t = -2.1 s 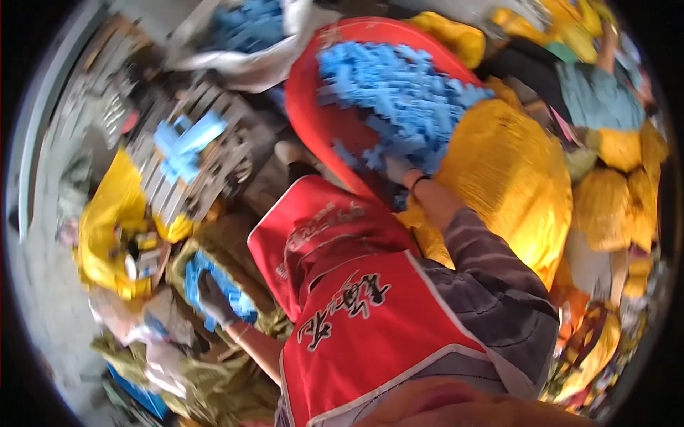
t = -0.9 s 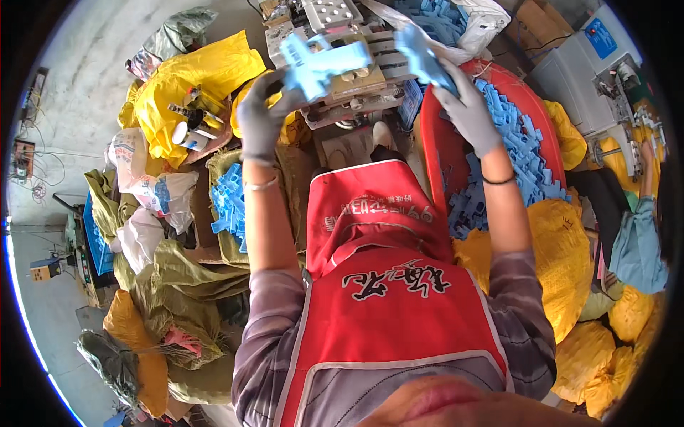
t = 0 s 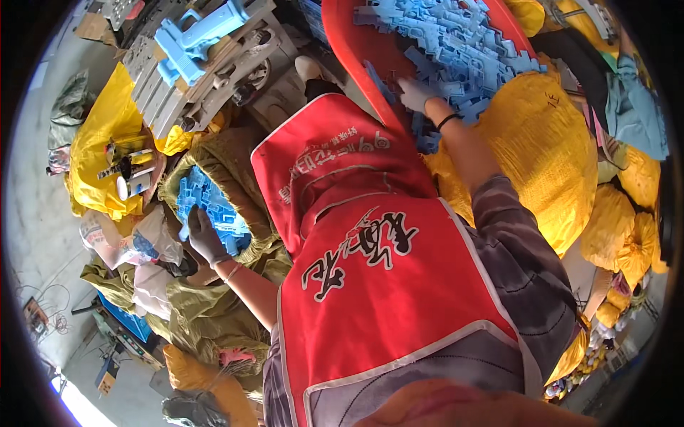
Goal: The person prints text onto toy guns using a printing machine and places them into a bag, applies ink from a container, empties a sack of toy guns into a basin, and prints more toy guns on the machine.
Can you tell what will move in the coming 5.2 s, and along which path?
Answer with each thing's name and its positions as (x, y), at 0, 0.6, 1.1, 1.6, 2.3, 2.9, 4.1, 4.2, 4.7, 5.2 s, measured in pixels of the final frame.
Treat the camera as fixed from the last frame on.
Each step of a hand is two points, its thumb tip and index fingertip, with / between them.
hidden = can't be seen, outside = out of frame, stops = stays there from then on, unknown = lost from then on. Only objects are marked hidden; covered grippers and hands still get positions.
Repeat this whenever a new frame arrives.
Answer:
blue toy gun: (195, 41) (195, 41) (195, 41) (195, 41) (144, 90) hidden hidden hidden hidden hidden
blue toy gun: hidden (392, 71) (399, 34) (389, 45) (244, 7) (194, 45) (194, 45) (194, 45) (194, 45) (174, 40)
left hand: (199, 211)/(194, 207) (223, 179)/(216, 171) (166, 130)/(152, 121) (165, 107)/(143, 98) (165, 117)/(143, 111) (187, 219)/(176, 220) (203, 192)/(201, 187) (203, 196)/(199, 190) (164, 151)/(157, 143) (169, 76)/(150, 65)
right hand: (395, 90)/(395, 79) (398, 87)/(392, 81) (418, 49)/(402, 44) (409, 62)/(399, 50) (302, 15)/outside (335, 10)/outside (458, 95)/(456, 89) (452, 93)/(450, 88) (418, 109)/(409, 97) (399, 17)/(384, 3)

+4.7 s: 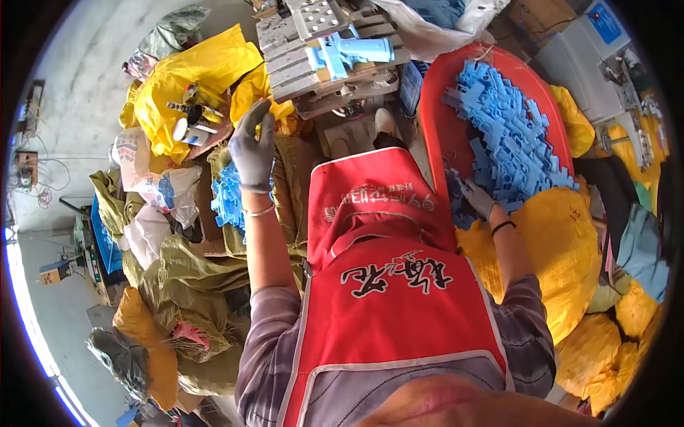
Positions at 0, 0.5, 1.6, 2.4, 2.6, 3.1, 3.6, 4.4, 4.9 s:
blue toy gun: (347, 52) (342, 38) hidden hidden hidden hidden hidden hidden hidden
blue toy gun: hidden (475, 85) (349, 50) (349, 50) (349, 50) (348, 50) (260, 91) (225, 172) hidden
blue toy gun: hidden hidden hidden hidden (463, 183) (473, 130) (348, 49) (343, 47) (349, 45)
left hand: (271, 112)/(267, 102) (312, 60)/(302, 41) (254, 178)/(251, 172) (261, 148)/(260, 141) (257, 131)/(256, 123) (317, 64)/(309, 48) (248, 121)/(236, 114) (228, 190)/(222, 188) (232, 195)/(226, 195)
right hand: (464, 194)/(460, 181) (485, 110)/(478, 96) (475, 193)/(477, 191) (471, 208)/(463, 203) (471, 182)/(465, 178) (489, 148)/(483, 137) (386, 59)/(372, 35) (385, 57)/(361, 37) (417, 131)/(410, 109)

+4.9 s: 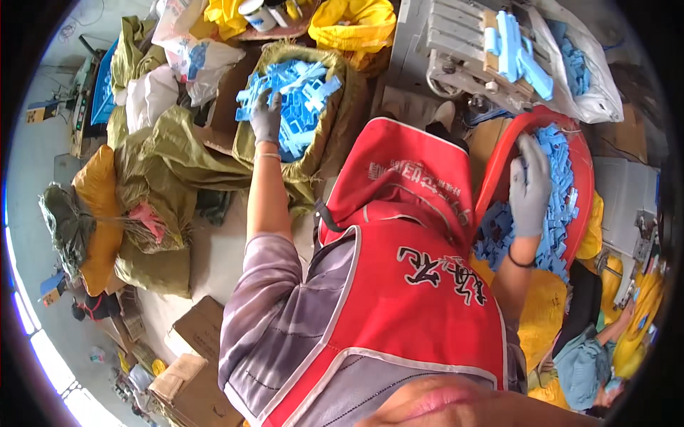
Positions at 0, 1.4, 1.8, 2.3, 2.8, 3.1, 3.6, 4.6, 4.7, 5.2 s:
left hand: (279, 93)/(271, 90) (237, 149)/(235, 148) (247, 129)/(240, 128) (212, 131)/(212, 130) (220, 132)/(213, 127) (256, 123)/(255, 118) (268, 134)/(268, 127) (280, 25)/(270, 28) (289, 18)/(269, 20) outside
right hand: (518, 163)/(525, 143) (426, 188)/(424, 178) (430, 196)/(429, 185) (425, 188)/(423, 178) (425, 203)/(424, 195) (432, 207)/(432, 198) (429, 202)/(428, 191) (459, 168)/(466, 153) stops

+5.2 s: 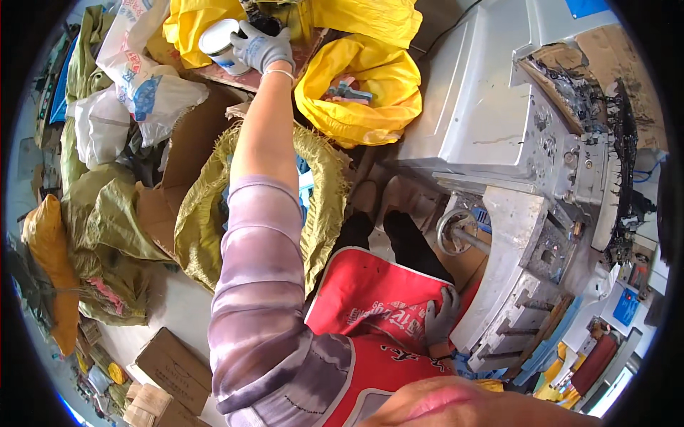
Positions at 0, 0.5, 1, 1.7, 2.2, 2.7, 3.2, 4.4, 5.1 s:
can of black ink with a stirring stick: (264, 35) (250, 101) (370, 376) (508, 416) outside outside outside (471, 388) (477, 424)
left hand: (289, 31)/(244, 24) (264, 113)/(202, 80) (371, 421)/(388, 386) (406, 368)/(418, 349) (412, 363)/(423, 347) (385, 347)/(397, 333) (393, 348)/(404, 333) (389, 325)/(395, 309) (378, 314)/(384, 298)
right hand: (433, 303)/(445, 289) (425, 304)/(437, 289) (361, 374)/(423, 359) (505, 416)/(513, 426) (472, 426)/outside outside outside (464, 399)/(487, 390) (474, 418)/(487, 426)

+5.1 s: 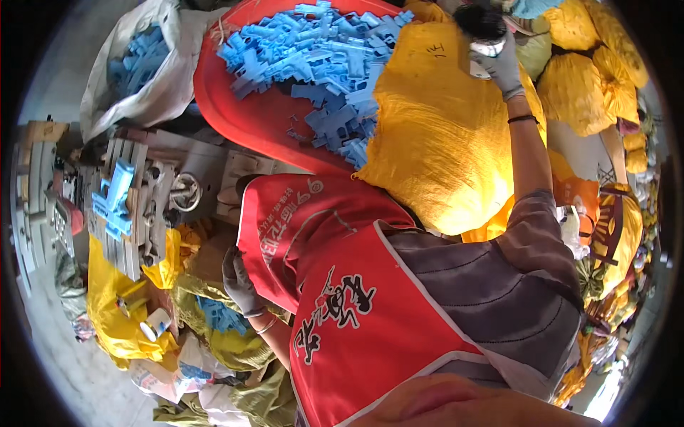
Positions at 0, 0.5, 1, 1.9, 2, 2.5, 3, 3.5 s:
can of black ink with a stirring stick: (484, 41) (506, 54) (502, 51) (301, 168) (265, 248) (178, 332) (149, 308) (153, 308)
left hand: (235, 259)/(231, 249) (241, 255)/(239, 246) (253, 257)/(253, 249) (292, 250)/(240, 229) (297, 277)/(225, 247) (181, 324)/(167, 342) (148, 297)/(146, 323) (161, 293)/(160, 306)
right hand: (473, 49)/(490, 22) (497, 49)/(523, 46) (495, 49)/(520, 46) (324, 205)/(287, 169) (298, 261)/(250, 231) (253, 220)/(237, 216) (277, 185)/(272, 188) (279, 189)/(273, 191)

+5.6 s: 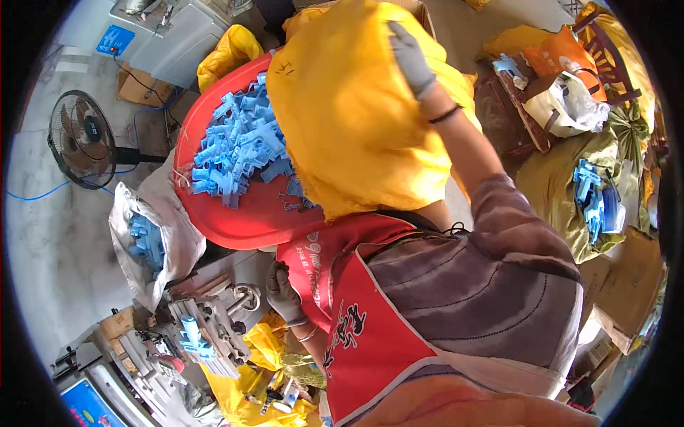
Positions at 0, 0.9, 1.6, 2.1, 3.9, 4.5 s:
large yellow woven sack: (361, 109) (354, 90) (359, 121) (359, 129) (295, 118) (310, 81)
left hand: (279, 272)/(276, 262) (314, 175)/(304, 151) (324, 148)/(323, 142) (297, 154)/(296, 145) (218, 153)/(195, 133) (125, 150)/(128, 149)
right hand: (385, 39)/(381, 25) (325, 192)/(318, 184) (474, 177)/(480, 148) (515, 85)/(520, 79) outside unknown

